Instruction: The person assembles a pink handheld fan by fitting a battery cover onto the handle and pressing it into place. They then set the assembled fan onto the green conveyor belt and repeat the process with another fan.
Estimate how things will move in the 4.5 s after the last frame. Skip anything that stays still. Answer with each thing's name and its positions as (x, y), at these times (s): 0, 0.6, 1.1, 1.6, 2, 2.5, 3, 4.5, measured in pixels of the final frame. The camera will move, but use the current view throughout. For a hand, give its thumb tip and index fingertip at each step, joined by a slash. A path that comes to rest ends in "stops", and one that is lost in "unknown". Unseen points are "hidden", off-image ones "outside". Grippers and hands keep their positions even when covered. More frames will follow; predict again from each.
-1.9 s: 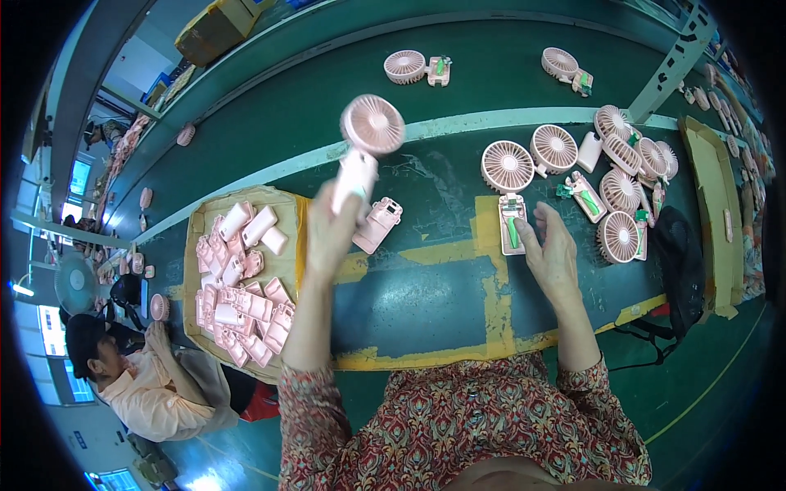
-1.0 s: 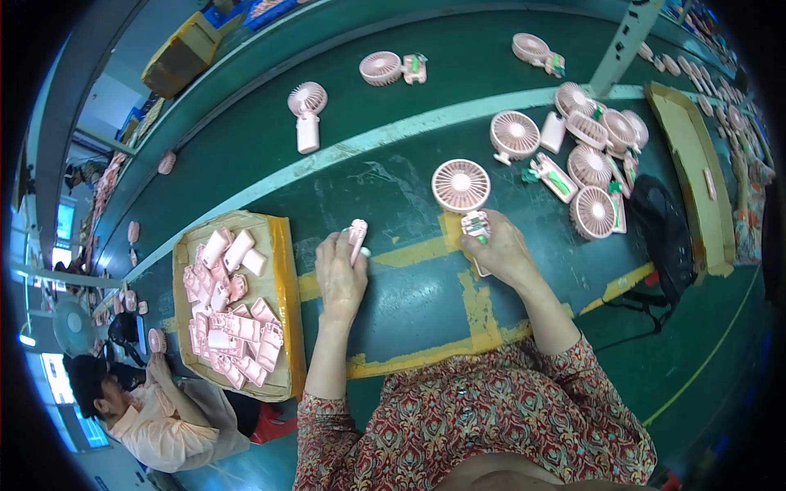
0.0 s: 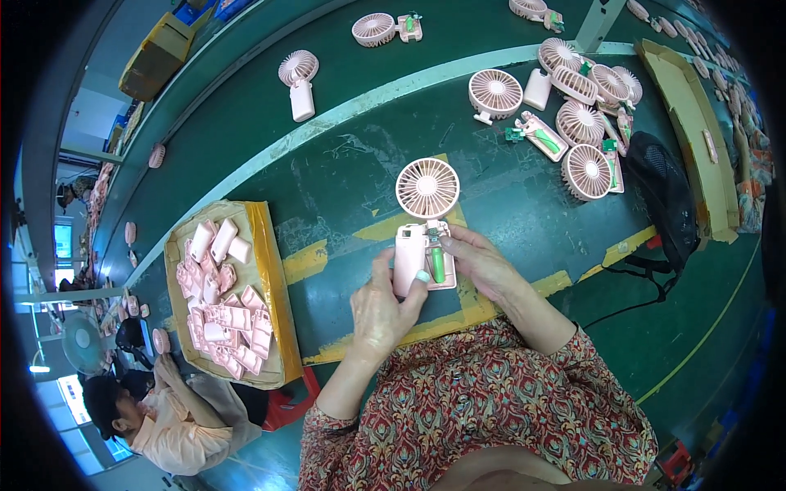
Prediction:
pink battery cover: (409, 259) (401, 248) (397, 226) (387, 212) stops
left hand: (421, 280)/(390, 253) (410, 272)/(376, 239) (399, 254)/(391, 229) (417, 248)/(423, 234) stops

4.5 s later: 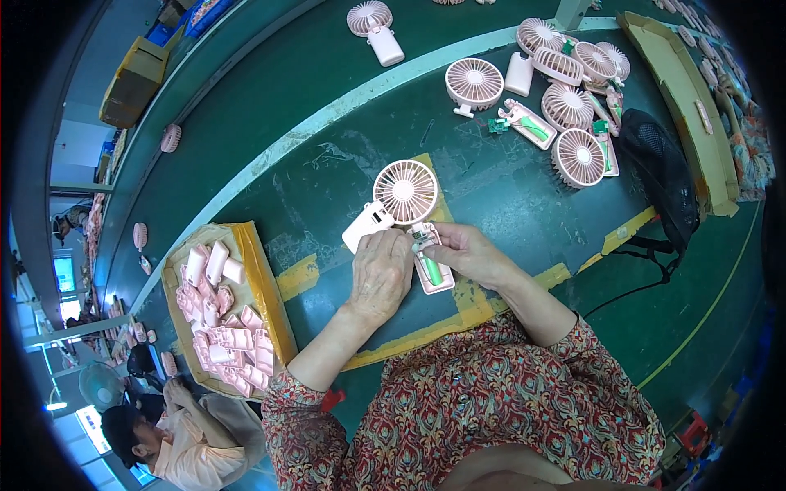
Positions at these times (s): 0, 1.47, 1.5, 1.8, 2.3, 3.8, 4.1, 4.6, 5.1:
pink battery cover: (367, 227) (367, 227) (367, 227) (367, 227) (363, 212) (421, 268) stops
left hand: (409, 254)/(410, 244) (425, 253)/(426, 242) (425, 254)/(427, 242) (421, 255)/(427, 236) (373, 250)/(369, 211) (435, 296)/(401, 260) (437, 295)/(401, 260) (437, 299)/(404, 263) (439, 296)/(408, 257)
right hand: (424, 249)/(412, 241) (430, 253)/(417, 237) (431, 253)/(417, 237) (433, 245)/(416, 238) (433, 239)/(416, 237) (433, 256)/(415, 236) (433, 262)/(412, 239) (434, 270)/(414, 236) (423, 252)/(409, 246)

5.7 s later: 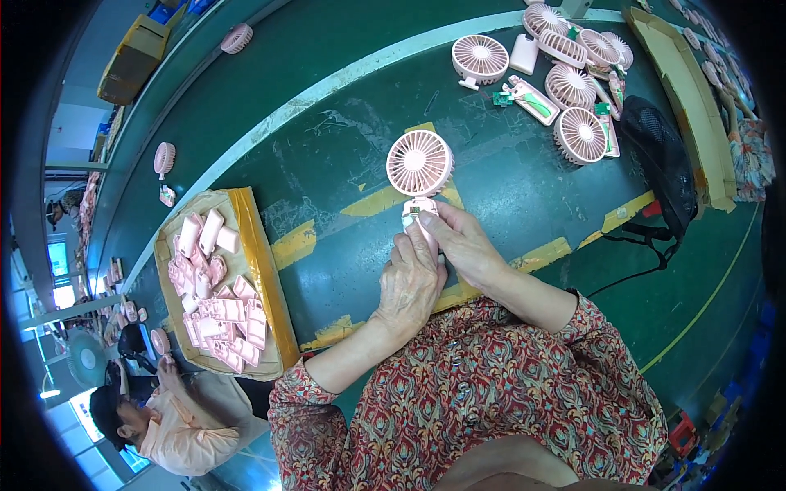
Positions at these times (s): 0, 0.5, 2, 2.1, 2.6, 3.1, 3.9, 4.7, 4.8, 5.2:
pink battery cover: (421, 230) (416, 236) (413, 247) (406, 244) (400, 242) (375, 213) (375, 213) (408, 244) (413, 246) (419, 246)
left hand: (432, 264)/(407, 222) (429, 258)/(399, 221) (423, 272)/(399, 231) (416, 270)/(387, 228) (410, 268)/(381, 227) (412, 238)/(414, 223) (412, 235)/(416, 226) (417, 262)/(395, 231) (417, 263)/(395, 231) (427, 262)/(402, 235)
right hand: (423, 215)/(409, 211) (430, 220)/(414, 205) (426, 226)/(408, 221) (432, 222)/(413, 221) (436, 218)/(419, 219) (433, 222)/(419, 220) (436, 224)/(420, 221) (435, 224)/(417, 220) (435, 225)/(418, 217) (433, 234)/(418, 221)

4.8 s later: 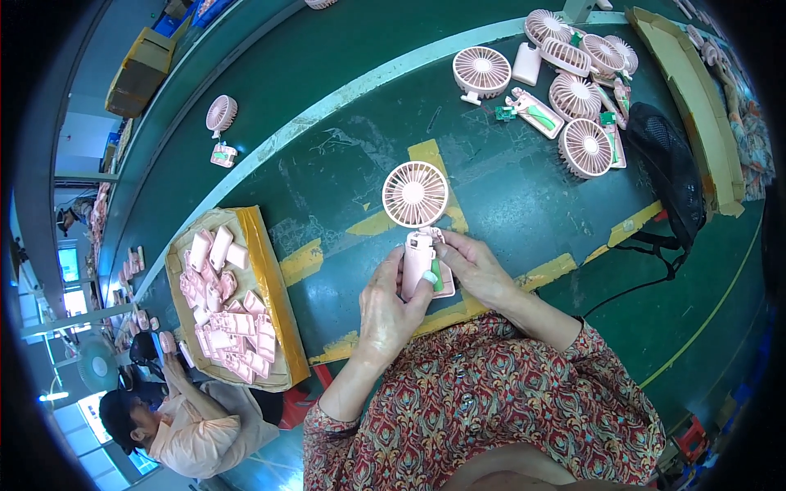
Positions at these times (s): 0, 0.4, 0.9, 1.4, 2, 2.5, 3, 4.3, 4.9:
pink handheld fan with green battery: (424, 227) (427, 228) (429, 232) (424, 234) (421, 226) (426, 227) (359, 171) (218, 98) (218, 98)
pink battery cover: (418, 265) (425, 264) (426, 265) (429, 261) (428, 260) (430, 259) (350, 205) (228, 115) (228, 115)
pink fan with dangling circuit board: (222, 131) (222, 131) (222, 131) (222, 131) (222, 131) (222, 131) (222, 131) (293, 76) (340, 127)
left hand: (422, 282)/(400, 249) (432, 280)/(407, 253) (428, 283)/(409, 253) (441, 283)/(414, 251) (446, 269)/(442, 268) (446, 272)/(445, 267) (367, 223)/(374, 213) (311, 120)/(303, 111) (362, 204)/(355, 179)
right hand: (440, 243)/(424, 235) (438, 252)/(423, 238) (441, 255)/(425, 231) (429, 259)/(418, 244) (445, 246)/(429, 223) (439, 244)/(431, 223) (433, 232)/(421, 215) (432, 229)/(421, 223) (434, 223)/(423, 217)

